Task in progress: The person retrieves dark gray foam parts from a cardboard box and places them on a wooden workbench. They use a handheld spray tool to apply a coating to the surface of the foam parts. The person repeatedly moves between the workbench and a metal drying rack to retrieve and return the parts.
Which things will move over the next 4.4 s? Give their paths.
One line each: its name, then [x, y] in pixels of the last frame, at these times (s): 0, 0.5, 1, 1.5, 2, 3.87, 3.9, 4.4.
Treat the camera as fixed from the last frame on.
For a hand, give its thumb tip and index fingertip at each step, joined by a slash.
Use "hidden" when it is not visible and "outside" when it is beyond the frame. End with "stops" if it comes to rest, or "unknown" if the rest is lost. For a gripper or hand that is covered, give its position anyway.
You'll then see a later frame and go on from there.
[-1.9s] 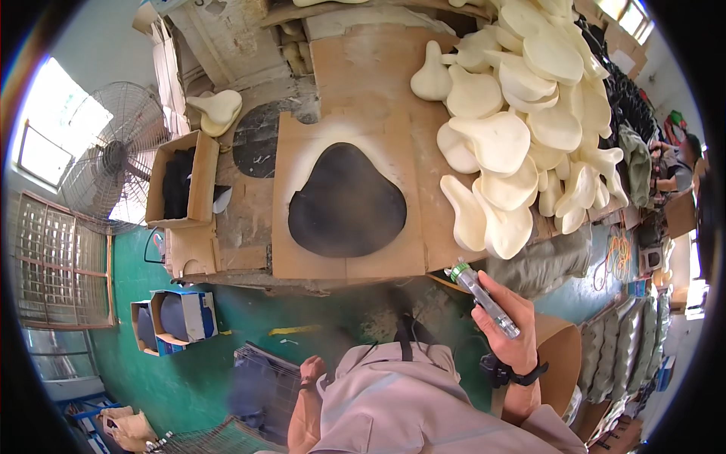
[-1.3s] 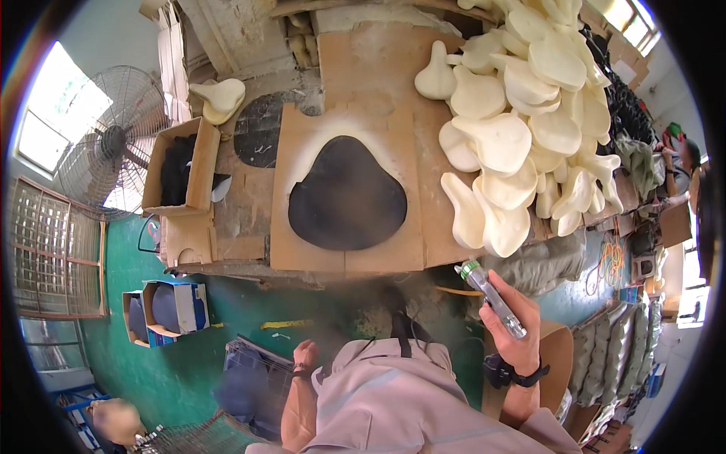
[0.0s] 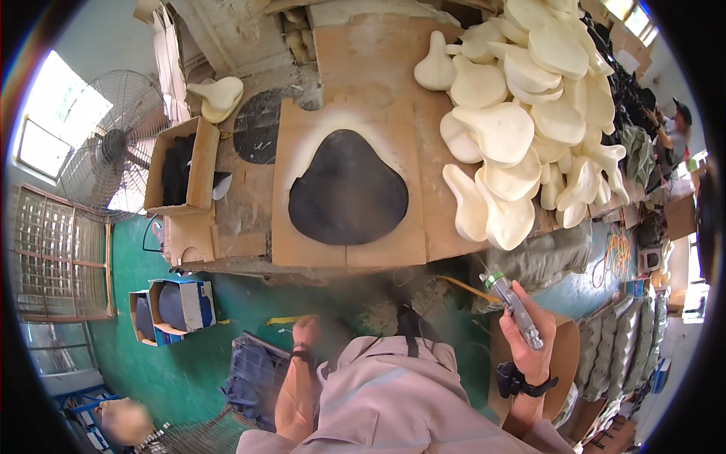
metal spray gun with green ring: [514, 309] [507, 328] [494, 314] [466, 299] [438, 356] [400, 393] [401, 394] [422, 335]
dark gray saddle cover: [347, 191] [347, 191] [341, 189] [271, 183] [315, 448] [395, 440] stops
left hand: [312, 320]/[312, 317] [311, 237]/[303, 230] [305, 220]/[303, 217] [226, 259]/[226, 242] [346, 446]/[333, 437] [403, 402]/[408, 399] [403, 400]/[406, 399] [370, 393]/[365, 390]
right hand: [500, 326]/[510, 292] [503, 346]/[504, 311] [491, 329]/[497, 294] [476, 315]/[462, 278] [449, 362]/[420, 352] [405, 398]/[393, 388] [406, 397]/[392, 389] [433, 343]/[410, 329]

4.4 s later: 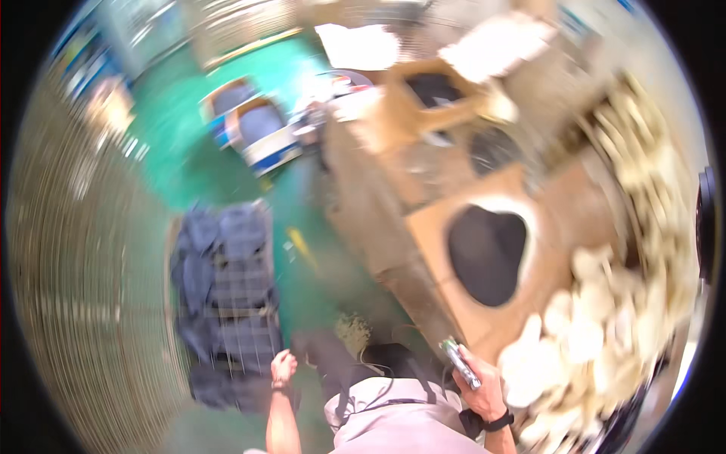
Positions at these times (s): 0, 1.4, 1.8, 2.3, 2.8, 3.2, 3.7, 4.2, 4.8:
metal spray gun with green ring: [461, 363] [493, 389] [508, 405] [527, 375] [516, 383] [510, 394] [494, 398] [492, 411] [504, 377]
dark gray saddle cover: [487, 252] [487, 252] [487, 252] [487, 252] [487, 252] [487, 252] [487, 252] [487, 252] [509, 231]
left hand: [290, 357]/[288, 350] [301, 288]/[301, 287] [320, 274]/[320, 273] [311, 277]/[312, 274] [302, 280]/[306, 281] [317, 277]/[314, 280] [381, 249]/[383, 244] [431, 239]/[433, 226] [483, 210]/[495, 209]
right hand: [457, 376]/[461, 352] [480, 402]/[509, 373] [498, 408]/[519, 395] [515, 378]/[539, 363] [501, 391]/[527, 372] [497, 402]/[523, 382] [483, 406]/[510, 386] [482, 418]/[510, 399] [495, 383]/[516, 366]

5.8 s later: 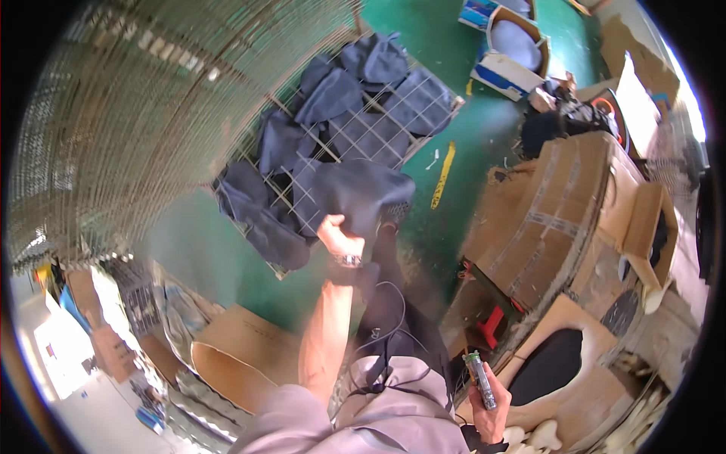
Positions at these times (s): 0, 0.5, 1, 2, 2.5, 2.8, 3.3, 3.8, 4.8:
metal spray gun with green ring: [480, 380] [452, 324] [470, 359] outside outside outside outside outside outside
dark gray saddle cover: [357, 195] [319, 195] stops
left hand: [335, 217]/[337, 207] [308, 238]/[311, 237] [373, 228]/[374, 225] [447, 215]/[449, 210] [466, 232]/[463, 228] [436, 223]/[437, 221] [470, 237]/[469, 228] [445, 222]/[444, 219] [450, 233]/[450, 228]
right hand: [473, 390]/[485, 365] [448, 331]/[456, 312] [466, 368]/[476, 346] outside outside outside outside outside outside

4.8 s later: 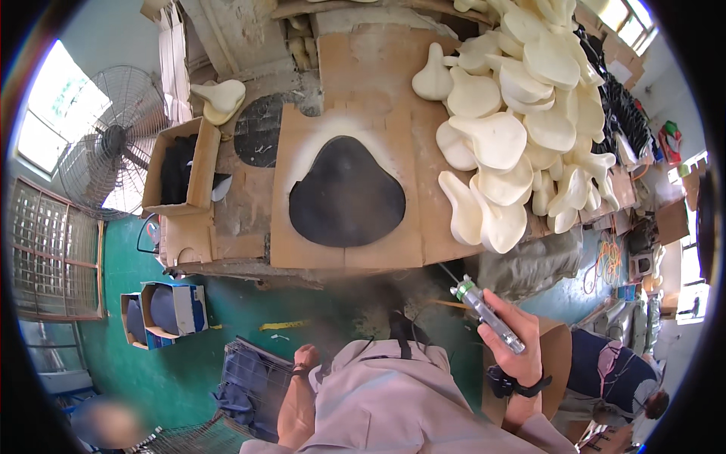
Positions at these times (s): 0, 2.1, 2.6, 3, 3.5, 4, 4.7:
metal spray gun with green ring: [488, 317] [468, 307] [402, 348] [347, 371] [331, 368] [330, 368] [400, 341]
dark gray saddle cover: [346, 195] [311, 170] [261, 358] [275, 419] [291, 400] [302, 390] hidden
left hand: [316, 348]/[314, 344] [267, 207]/[275, 197] [269, 395]/[267, 386] [277, 426]/[275, 425] [312, 408]/[309, 406] [321, 384]/[323, 383] [290, 368]/[288, 366]
right hand: [483, 331]/[488, 294] [466, 319]/[467, 286] [417, 349]/[387, 336] [356, 374]/[333, 364] [336, 373]/[324, 361] [332, 373]/[327, 362] [409, 354]/[391, 329]

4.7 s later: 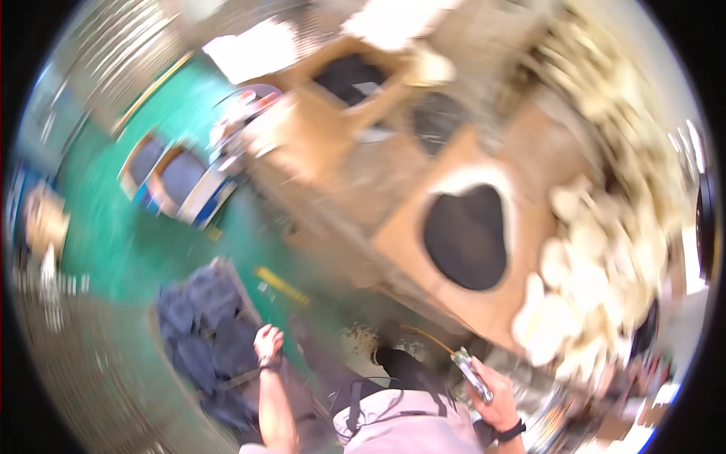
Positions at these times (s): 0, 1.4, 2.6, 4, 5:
metal spray gun with green ring: [472, 375] [538, 400] [557, 372] [544, 387] [532, 387]
left hand: [279, 327]/[276, 323] [314, 333]/[311, 329] [315, 326]/[313, 322] [337, 307]/[336, 306] [421, 221]/[419, 223]
right hand: [468, 389]/[474, 362] [528, 409]/[546, 387] [544, 383]/[563, 358] [532, 400]/[549, 376] [526, 395]/[542, 375]

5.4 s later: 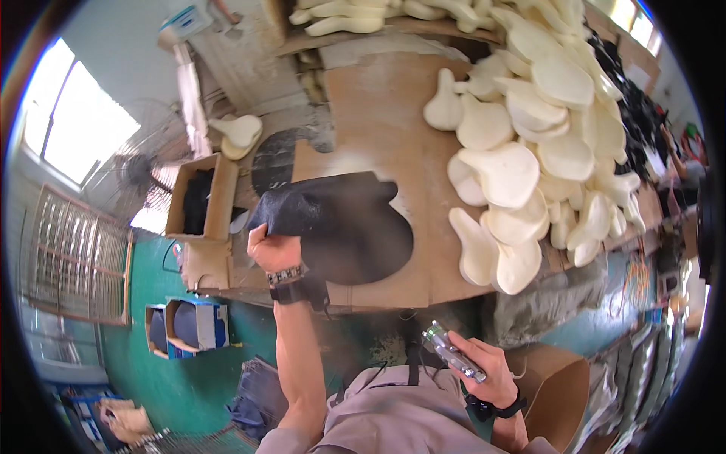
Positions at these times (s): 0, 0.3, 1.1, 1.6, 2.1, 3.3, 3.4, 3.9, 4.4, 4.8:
metal spray gun with green ring: [454, 353] [409, 350] [276, 398] [291, 398] [281, 409] [380, 352] [405, 329] [429, 283] [433, 283] [424, 282]
dark gray saddle cover: [318, 204] [230, 301] [215, 404] [239, 400] [225, 414] hidden hidden hidden hidden hidden
left hand: [263, 227]/[266, 206] [218, 333]/[211, 308] [229, 407]/[233, 411] [262, 417]/[265, 414] [253, 442]/[249, 448] [319, 379]/[315, 373] [318, 371]/[314, 364] [329, 286]/[326, 277] [337, 215]/[321, 214] [332, 215]/[317, 209]
right hand: [464, 371]/[453, 333] [421, 362]/[401, 335] [278, 402]/[271, 390] [290, 398]/[289, 393] [282, 409]/[277, 404] [390, 357]/[375, 338] [410, 338]/[403, 316] [435, 289]/[434, 279] stops

